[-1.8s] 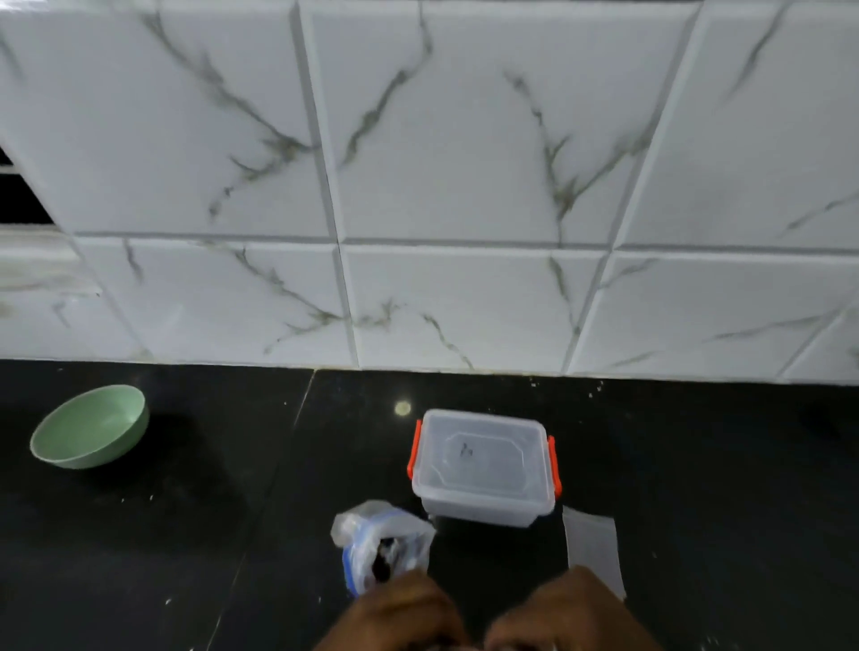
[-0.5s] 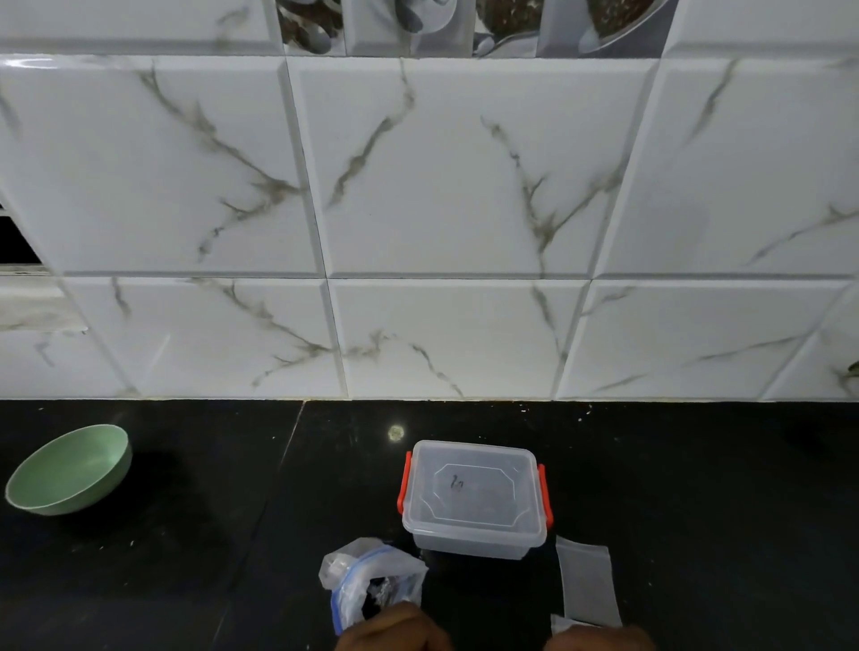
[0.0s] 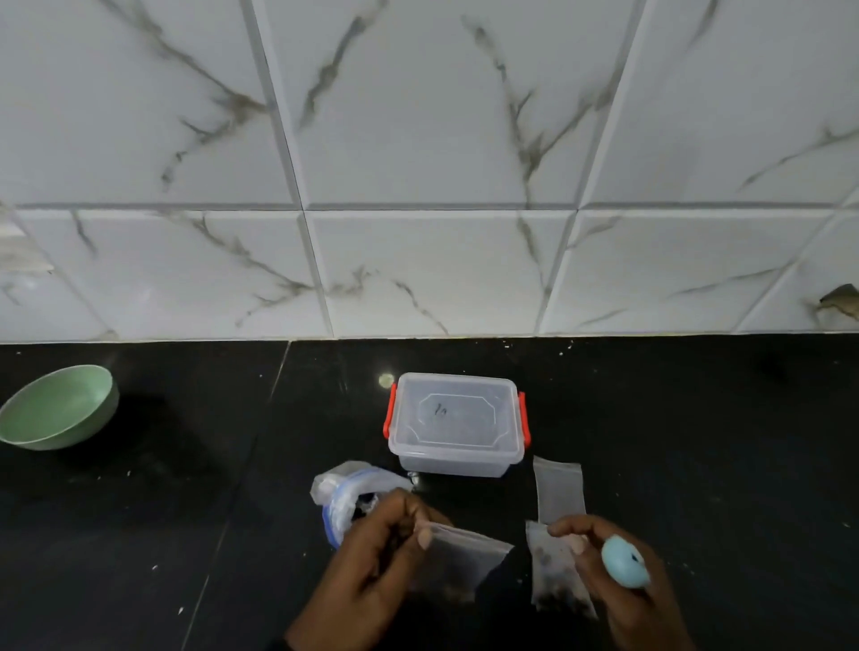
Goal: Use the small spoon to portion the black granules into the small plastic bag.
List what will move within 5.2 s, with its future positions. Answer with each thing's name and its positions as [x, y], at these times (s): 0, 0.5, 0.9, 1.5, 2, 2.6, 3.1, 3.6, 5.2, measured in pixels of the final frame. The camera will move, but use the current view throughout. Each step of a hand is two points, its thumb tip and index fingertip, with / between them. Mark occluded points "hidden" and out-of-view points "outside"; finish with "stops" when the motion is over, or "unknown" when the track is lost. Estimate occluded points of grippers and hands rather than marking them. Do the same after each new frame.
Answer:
small light blue measuring spoon: [628, 566] [613, 565] [616, 539] [553, 595] [527, 585] [597, 472] [563, 454] [569, 451] [573, 642]
small clear zip bag: [560, 490] [560, 490] [560, 490] [560, 490] [560, 490] [560, 490] [561, 491] [553, 489] [453, 616]
small clear zip bag with granules: [454, 561] [558, 585] [569, 569] [555, 554] [562, 549] [561, 558] stops
left hand: [438, 523]/[440, 534] [484, 538]/[487, 540] [462, 570]/[458, 574] [458, 583]/[456, 586] [467, 603]/[464, 607] [462, 596]/[460, 599] [441, 589]/[439, 592] [444, 592]/[442, 595] [428, 606]/[415, 578]
right hand: [555, 544]/[551, 533] [561, 575]/[553, 581] [579, 563]/[578, 584] [567, 594]/[545, 545] [535, 576]/[533, 530] [587, 478]/[586, 469] [554, 469]/[556, 471] [560, 463]/[562, 465] [477, 579]/[478, 576]

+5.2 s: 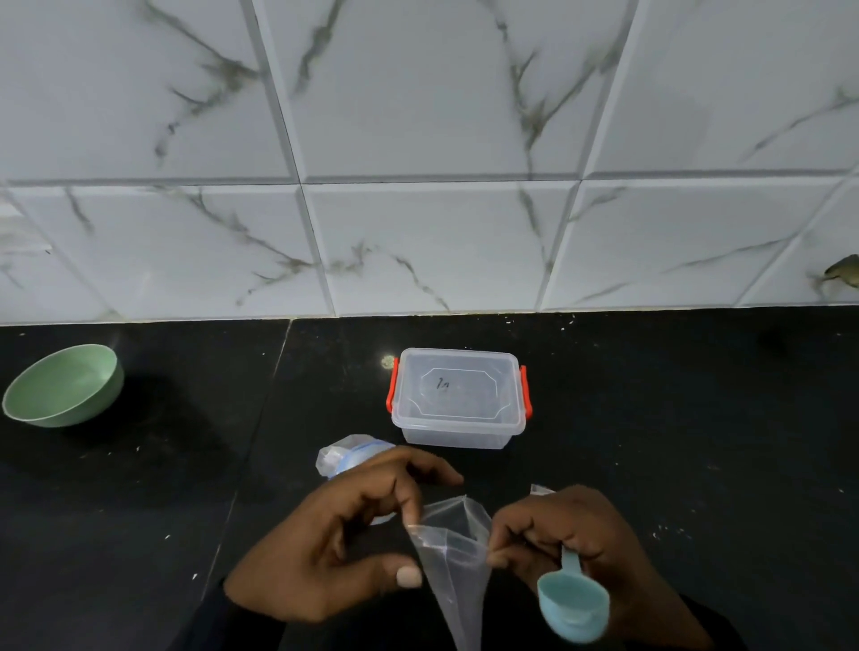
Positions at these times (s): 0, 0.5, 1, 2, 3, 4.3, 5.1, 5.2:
small light blue measuring spoon: [572, 588] [520, 610] [516, 623] [387, 466] [380, 478] [390, 498] hidden hidden
blue-zip plastic bag of black granules: [354, 460] [354, 460] [354, 460] [354, 460] [385, 501] [396, 517] [409, 524] [398, 528]
small clear zip bag: [456, 561] [442, 575] [416, 544] [347, 452] [337, 471] [347, 473] [370, 458] [364, 459]
left hand: [432, 556]/[419, 531] [441, 533]/[469, 464] [445, 547]/[477, 510] [346, 466]/[326, 455] [352, 482]/[340, 475] [358, 488]/[348, 481] [389, 467]/[374, 459] [381, 469]/[367, 459]
right hand: [479, 533]/[480, 529] [444, 540]/[449, 534] [451, 629]/[443, 610] [395, 474]/[396, 478] [396, 490]/[392, 488] [404, 507]/[403, 510] [403, 502]/[402, 514] [399, 508]/[397, 518]

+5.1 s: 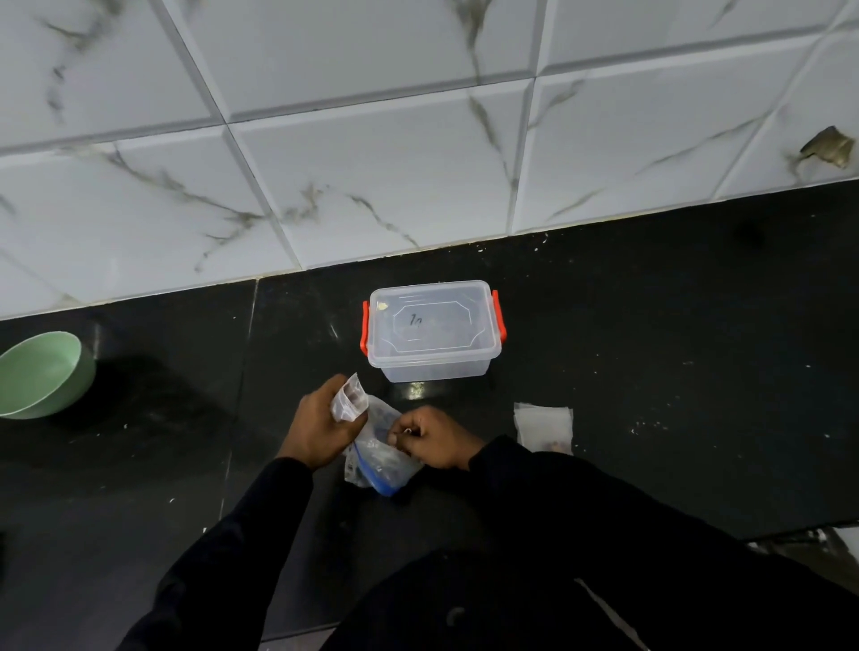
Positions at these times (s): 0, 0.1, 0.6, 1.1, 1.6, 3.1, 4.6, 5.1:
small light blue measuring spoon: hidden hidden hidden [376, 442] [397, 431] [372, 403] [389, 378] [465, 438]
blue-zip plastic bag of black granules: [381, 454] [372, 459] [369, 474] [339, 465] [361, 475] stops
small clear zip bag: [349, 401] [343, 403] [372, 404] [298, 426] [289, 444] [356, 421] [354, 417] [380, 449]
left hand: [367, 407]/[354, 402] [360, 410]/[347, 403] [387, 412]/[377, 405] [326, 428]/[309, 422] [332, 445]/[322, 426] [387, 413]/[404, 388] [385, 412]/[392, 396] [416, 450]/[404, 429]
right hand: [390, 438]/[391, 449] [387, 443]/[386, 453] [396, 450]/[394, 469] [396, 430]/[389, 437] [417, 415]/[410, 421] [409, 399]/[390, 387] [429, 380]/[410, 360] [474, 440]/[470, 438]

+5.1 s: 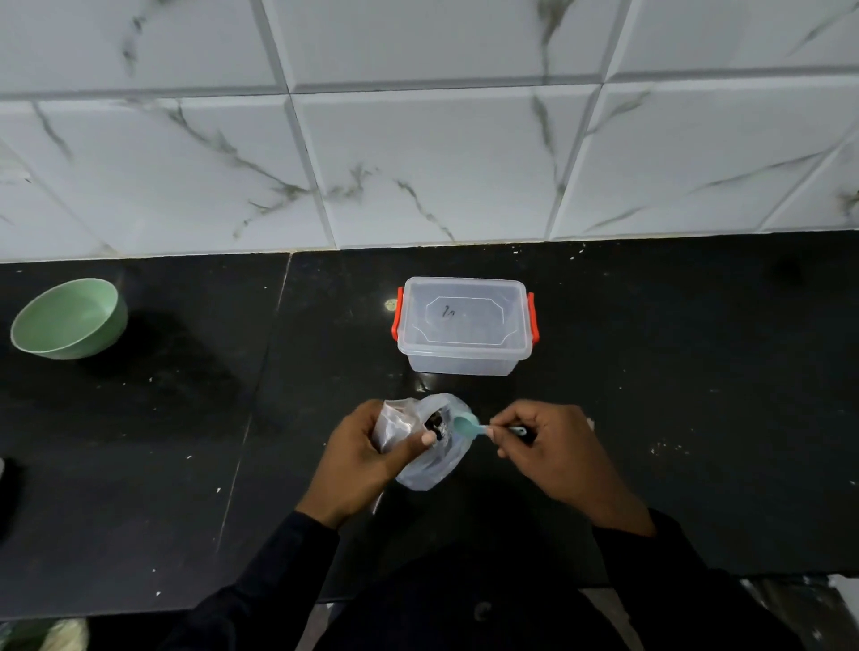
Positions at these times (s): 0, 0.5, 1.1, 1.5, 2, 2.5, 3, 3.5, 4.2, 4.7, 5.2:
small light blue measuring spoon: [479, 428] [447, 416] [417, 405] [422, 385] [418, 395] [422, 381] [426, 386] [429, 393] [429, 390] [426, 384] [423, 396]
blue-zip plastic bag of black granules: [432, 446] [420, 425] [408, 402] [409, 397] [398, 392] [411, 388] stops
small clear zip bag: [395, 430] [395, 429] [389, 438] [383, 426] [342, 429] [351, 392] [382, 391] [381, 396] [367, 405] [381, 415] [370, 402]
left hand: [433, 434]/[419, 413] [426, 441]/[401, 430] [419, 441]/[399, 430] [405, 429]/[386, 421] [373, 416]/[371, 421] [382, 402]/[380, 383] [404, 396]/[399, 397] [405, 398]/[401, 398] [392, 405]/[387, 403] [411, 407]/[414, 399] [392, 407]/[393, 399]
right hand: [488, 430]/[484, 428] [427, 420]/[429, 418] [416, 424]/[430, 430] [420, 409]/[425, 403] [429, 401]/[425, 403] [426, 400]/[426, 399] [432, 401]/[436, 412] [436, 393]/[432, 396] [439, 409]/[441, 416] [440, 401]/[433, 398] [443, 399]/[428, 397]

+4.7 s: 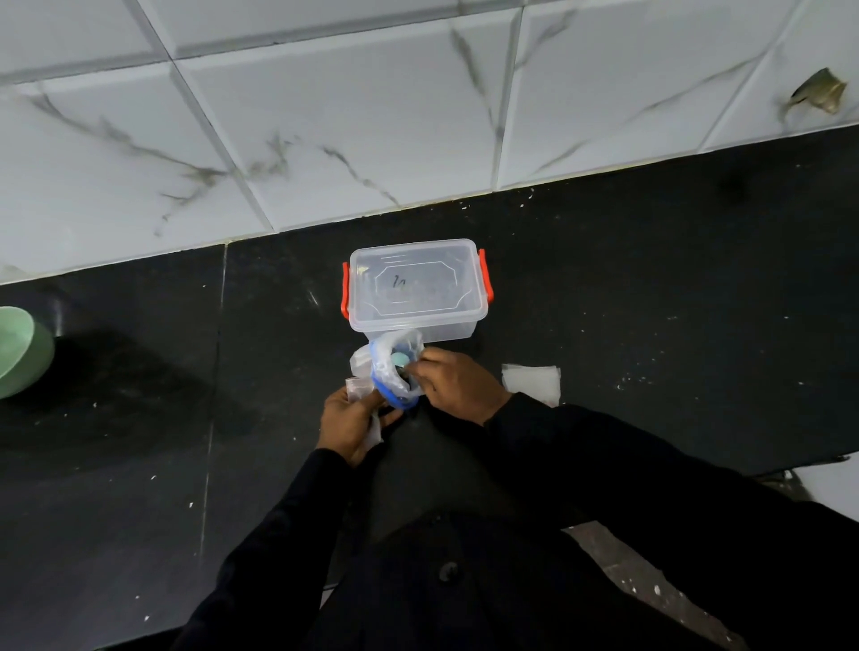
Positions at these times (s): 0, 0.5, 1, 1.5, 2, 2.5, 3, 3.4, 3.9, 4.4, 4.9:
small light blue measuring spoon: [403, 361] [401, 374] [397, 366] [402, 363] [406, 360] [411, 357] [391, 333] [355, 329] [350, 345] [354, 355] [367, 321]
blue-zip plastic bag of black granules: [389, 368] [392, 371] [387, 369] [399, 370] [390, 379] [319, 367] [307, 404] stops
small clear zip bag: [361, 399] [349, 387] [337, 389] [350, 384] [338, 396] [276, 409] [195, 451] [323, 404] [325, 374] [333, 371] [275, 387]
left hand: [391, 387]/[393, 378] [372, 389]/[372, 382] [362, 379]/[359, 378] [377, 376]/[377, 375] [361, 382]/[363, 384] [300, 394]/[303, 394] [234, 425]/[235, 419] [361, 389]/[354, 376] [362, 354]/[357, 328] [370, 352]/[365, 337] [304, 369]/[305, 355]
right hand: [419, 377]/[412, 375] [422, 375]/[407, 374] [418, 381]/[405, 374] [414, 373]/[417, 387] [411, 368]/[401, 373] [435, 352]/[422, 354] [422, 327]/[405, 327] [401, 323]/[374, 323] [399, 344]/[371, 339] [401, 354]/[367, 277] [413, 322]/[396, 273]

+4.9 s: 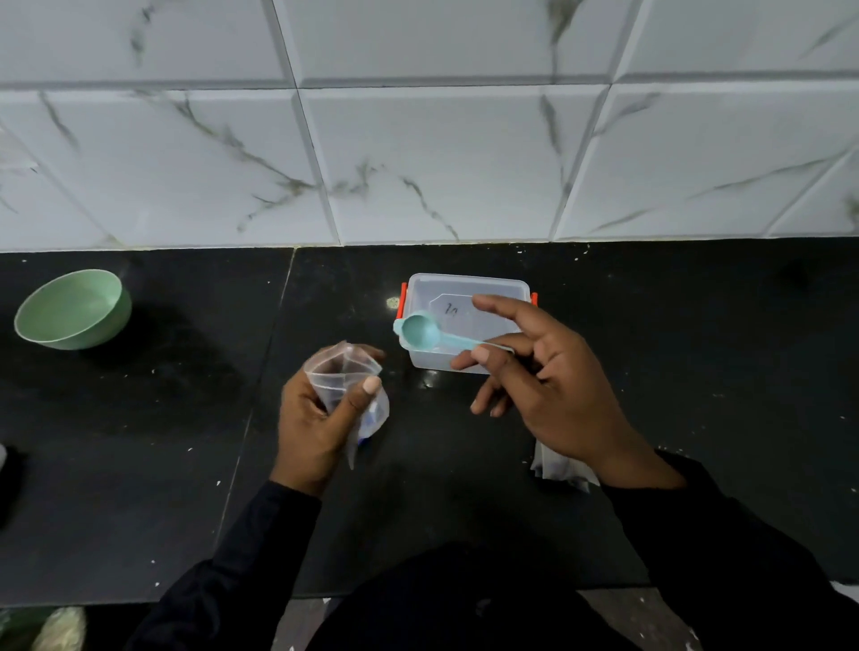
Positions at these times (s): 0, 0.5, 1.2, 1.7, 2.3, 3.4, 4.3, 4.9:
small light blue measuring spoon: [439, 337] [383, 389] [369, 399] [373, 406] [368, 412] hidden [364, 398] [367, 412]
blue-zip plastic bag of black granules: [362, 409] [362, 409] [362, 409] [362, 409] [352, 402] [374, 381] [349, 403] [361, 414]
small clear zip bag: [342, 381] [317, 395] [315, 391] [241, 438] [320, 449] [334, 413] [313, 447] [309, 441]
left hand: [373, 370]/[370, 358] [345, 398]/[312, 394] [328, 400]/[313, 403] [273, 416]/[270, 417] [348, 450]/[340, 452] [355, 421]/[358, 415] [343, 445]/[345, 424] [326, 448]/[333, 442]
right hand: [481, 346]/[475, 299] [397, 394]/[390, 396] [385, 401]/[375, 403] [392, 408]/[386, 415] [382, 413]/[378, 418] [397, 407]/[387, 413] [390, 397]/[375, 399] [384, 413]/[374, 415]

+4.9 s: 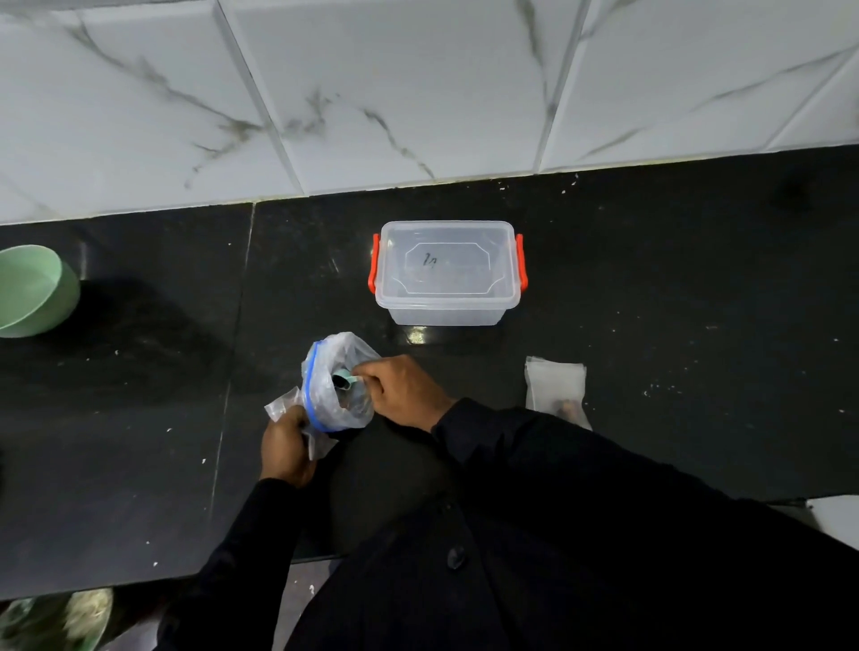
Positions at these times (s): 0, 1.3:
small light blue measuring spoon: [349, 377] [377, 352]
small clear zip bag: [291, 412] [194, 425]
left hand: [310, 418]/[317, 410] [226, 407]/[227, 398]
right hand: [367, 377]/[357, 379] [407, 345]/[392, 350]

